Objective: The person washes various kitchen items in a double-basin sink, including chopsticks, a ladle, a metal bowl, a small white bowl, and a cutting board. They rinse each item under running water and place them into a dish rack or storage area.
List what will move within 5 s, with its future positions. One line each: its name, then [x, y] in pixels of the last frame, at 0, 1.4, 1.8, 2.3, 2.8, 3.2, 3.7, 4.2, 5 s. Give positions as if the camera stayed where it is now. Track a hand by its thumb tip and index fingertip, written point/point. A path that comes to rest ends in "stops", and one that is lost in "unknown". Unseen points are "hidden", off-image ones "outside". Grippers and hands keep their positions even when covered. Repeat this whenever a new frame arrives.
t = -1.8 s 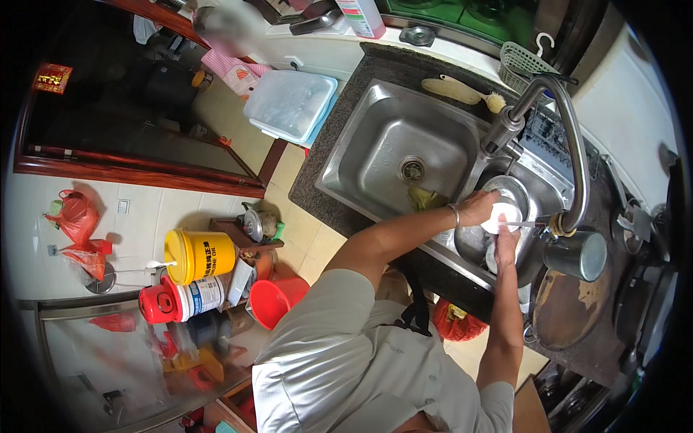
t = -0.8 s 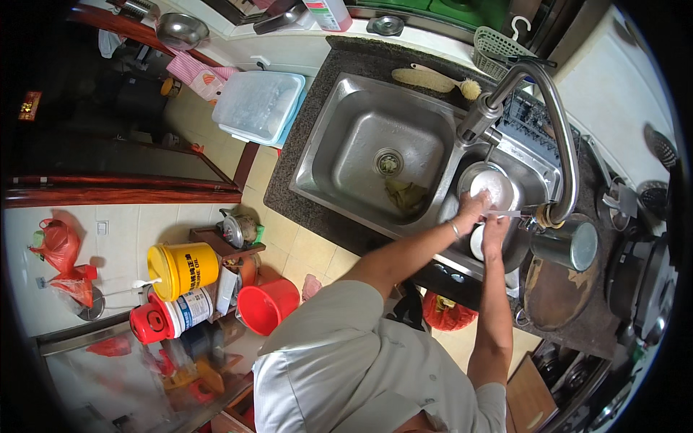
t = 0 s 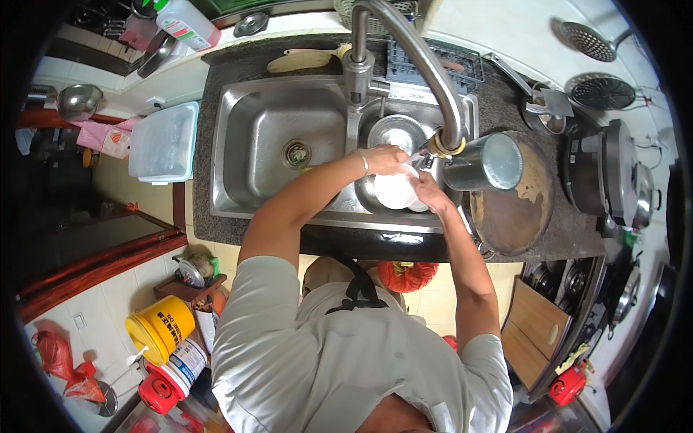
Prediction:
small white bowl: [395, 188] [417, 170] [416, 169] [466, 194] [502, 187] [507, 184] [513, 184] stops
small white bowl: [418, 205] [418, 205] [418, 205] [411, 202] [407, 191] [399, 167] [391, 162] [396, 173] [415, 165]
left hand: [408, 173]/[406, 164] [390, 169]/[400, 149] [396, 165]/[399, 146] [406, 189]/[398, 190] [395, 192]/[399, 194] [402, 172]/[409, 178] [398, 149]/[418, 164] [386, 170]/[393, 166] [400, 162]/[405, 140]
right hand: [408, 177]/[405, 175] [419, 171]/[412, 165] [420, 179]/[413, 173] [448, 186]/[458, 172] [471, 188]/[464, 181] [477, 188]/[469, 181] [490, 184]/[475, 179] [466, 194]/[449, 189] [424, 181]/[414, 182]

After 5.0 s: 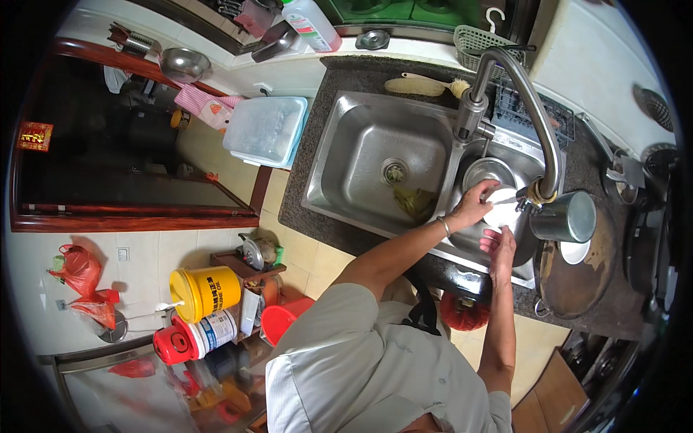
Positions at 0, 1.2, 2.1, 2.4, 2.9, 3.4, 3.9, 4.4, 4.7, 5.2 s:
small white bowl: [502, 209] [523, 239] [572, 246] [582, 246] stops
stainless steel bowl: [488, 179] [484, 186] [491, 213] [490, 210] [482, 212] [474, 222] [491, 186] [497, 212] [496, 204] [470, 206]
left hand: [490, 203]/[498, 183] [471, 211]/[458, 201] [470, 210]/[475, 198] [472, 202]/[474, 194] [465, 194]/[469, 187] [453, 206]/[453, 208] [471, 184]/[471, 179] [483, 229]/[491, 237] [489, 223]/[500, 230] [464, 217]/[485, 233]
right hand: [506, 226]/[497, 226] [529, 237]/[528, 233] [568, 260]/[564, 255] [575, 260]/[572, 255] [573, 259]/[573, 251] [572, 256]/[571, 250] [570, 256]/[570, 251] [573, 256]/[570, 253] [575, 261]/[570, 258] [570, 266]/[564, 260]

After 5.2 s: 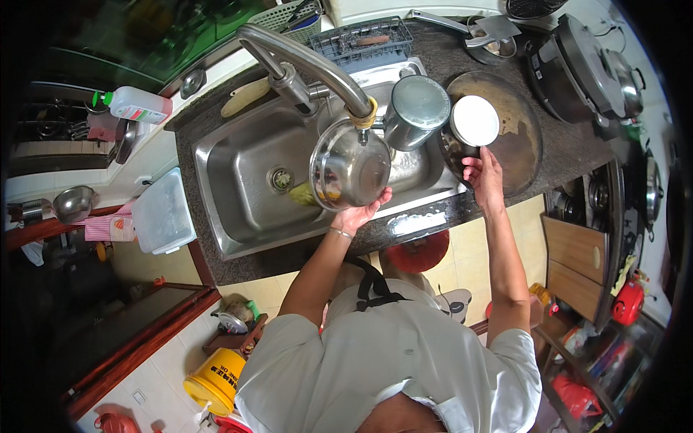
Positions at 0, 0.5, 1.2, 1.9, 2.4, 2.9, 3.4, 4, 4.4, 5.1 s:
small white bowl: [474, 120] [474, 120] [474, 120] [474, 120] [474, 120] [474, 120] [474, 120] [472, 117] [475, 123] [348, 192]
stainless steel bowl: [351, 165] [361, 140] [356, 145] [314, 179] [272, 185] [265, 180] [242, 210] [283, 199] [285, 202] [275, 208]
left hand: [353, 177]/[382, 177] [365, 156]/[397, 146] [379, 167]/[398, 155] [332, 208]/[357, 204] [296, 205]/[308, 193] [287, 198]/[299, 188] [277, 212]/[284, 204] [316, 209]/[324, 199] [320, 213]/[330, 203] [265, 228]/[274, 226]
right hand: [485, 148]/[477, 147] [479, 154]/[471, 152] [442, 171]/[435, 167] [385, 145]/[376, 146] [354, 99]/[338, 102] [350, 95]/[334, 97] [388, 153]/[387, 150] [479, 128]/[467, 133] [475, 135]/[463, 134] [355, 196]/[345, 189]

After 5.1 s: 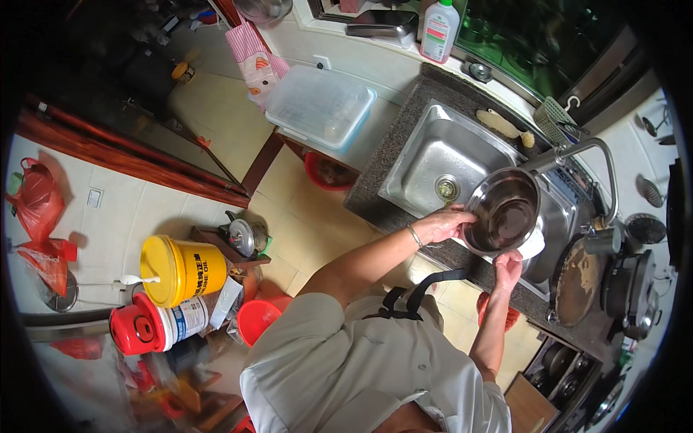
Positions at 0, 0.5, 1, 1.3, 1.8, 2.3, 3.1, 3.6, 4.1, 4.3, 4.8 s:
small white bowl: [531, 244] [493, 194] [420, 152] [373, 129] [335, 140] [329, 131] [335, 138] [335, 135] hidden hidden hidden
stainless steel bowl: [501, 211] [320, 136] [287, 131] [286, 122] [277, 78] [270, 76] [276, 78] [262, 82] [272, 120] [281, 126] [395, 166]
translucent plastic dish rack lid: [319, 106] [319, 106] [319, 106] [319, 106] [312, 66] [315, 63] [318, 62] [315, 62] [318, 102] stops
left hand: [476, 214]/[480, 219] [319, 149]/[330, 145] [297, 151]/[291, 138] [289, 132]/[291, 129] [264, 74]/[285, 73] [263, 75]/[280, 71] [266, 72]/[284, 68] [263, 72]/[284, 68] [267, 116]/[282, 114] [276, 132]/[286, 130] [370, 158]/[372, 158]
right hand: [517, 249]/[517, 240] [488, 207]/[480, 193] [423, 171]/[410, 161] [385, 145]/[370, 148] [343, 149]/[342, 154] [341, 134]/[346, 128] [341, 141]/[347, 131] [337, 143]/[334, 124] [318, 159]/[325, 149] [308, 178]/[314, 169] [385, 211]/[388, 202]

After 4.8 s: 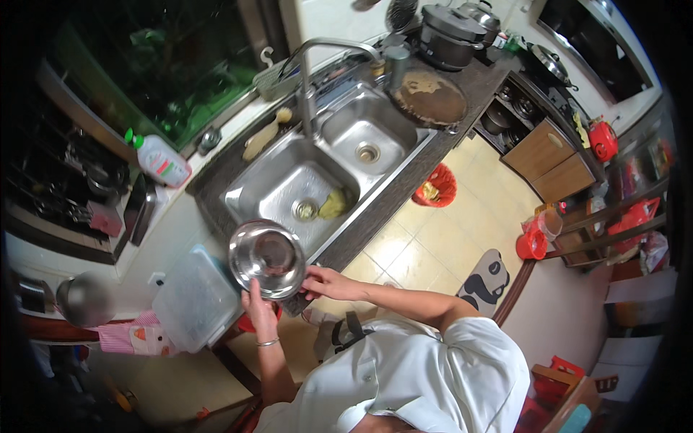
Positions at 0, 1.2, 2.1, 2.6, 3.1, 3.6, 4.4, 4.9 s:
stainless steel bowl: [266, 259] [498, 177] [517, 118] hidden hidden hidden hidden hidden
round wooden cutting board: [429, 97] [429, 97] [429, 97] [429, 97] [429, 97] [429, 97] [412, 106] [422, 87]
left hand: [253, 279]/[254, 277] [484, 172]/[477, 181] [512, 120]/[511, 126] [514, 116]/[516, 119] [513, 137]/[514, 140] [489, 140]/[488, 142] [382, 108]/[383, 116] [404, 76]/[399, 83]
right hand: [304, 282]/[298, 275] [504, 199]/[497, 200] [539, 162]/[534, 163] [537, 158]/[531, 162] [536, 156]/[531, 158] [519, 170]/[514, 172] [474, 171]/[467, 175] [471, 148]/[465, 151]

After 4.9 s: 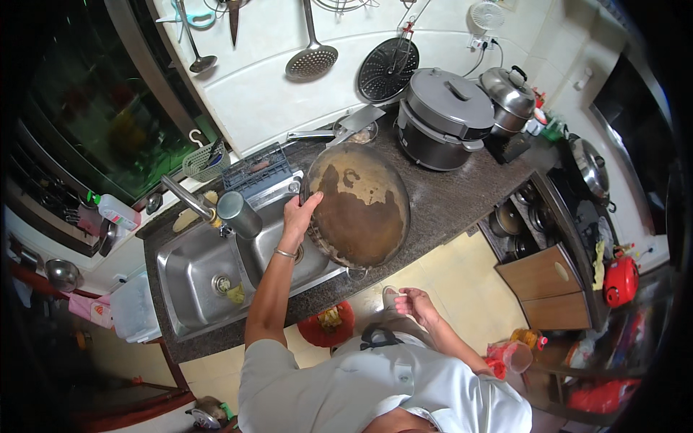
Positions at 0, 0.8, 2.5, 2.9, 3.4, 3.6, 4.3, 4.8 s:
round wooden cutting board: [356, 206] [407, 146] [350, 133] [347, 133] [344, 138] stops
yellow-green dishcloth: [235, 294] [235, 294] [235, 294] [235, 294] [235, 294] [235, 294] [255, 289] [235, 291]
left hand: [319, 195]/[317, 200] [356, 174]/[328, 159] [299, 151]/[292, 150] [301, 147]/[295, 149] [301, 173]/[285, 167] [289, 240]/[286, 237] [243, 294]/[240, 291] [221, 285]/[223, 285]
right hand: [409, 290]/[400, 292] [412, 204]/[397, 209] [391, 159]/[392, 161] [389, 157]/[390, 157] [387, 182]/[380, 182] [379, 207]/[369, 209] [263, 293]/[259, 294] [282, 244]/[278, 245]

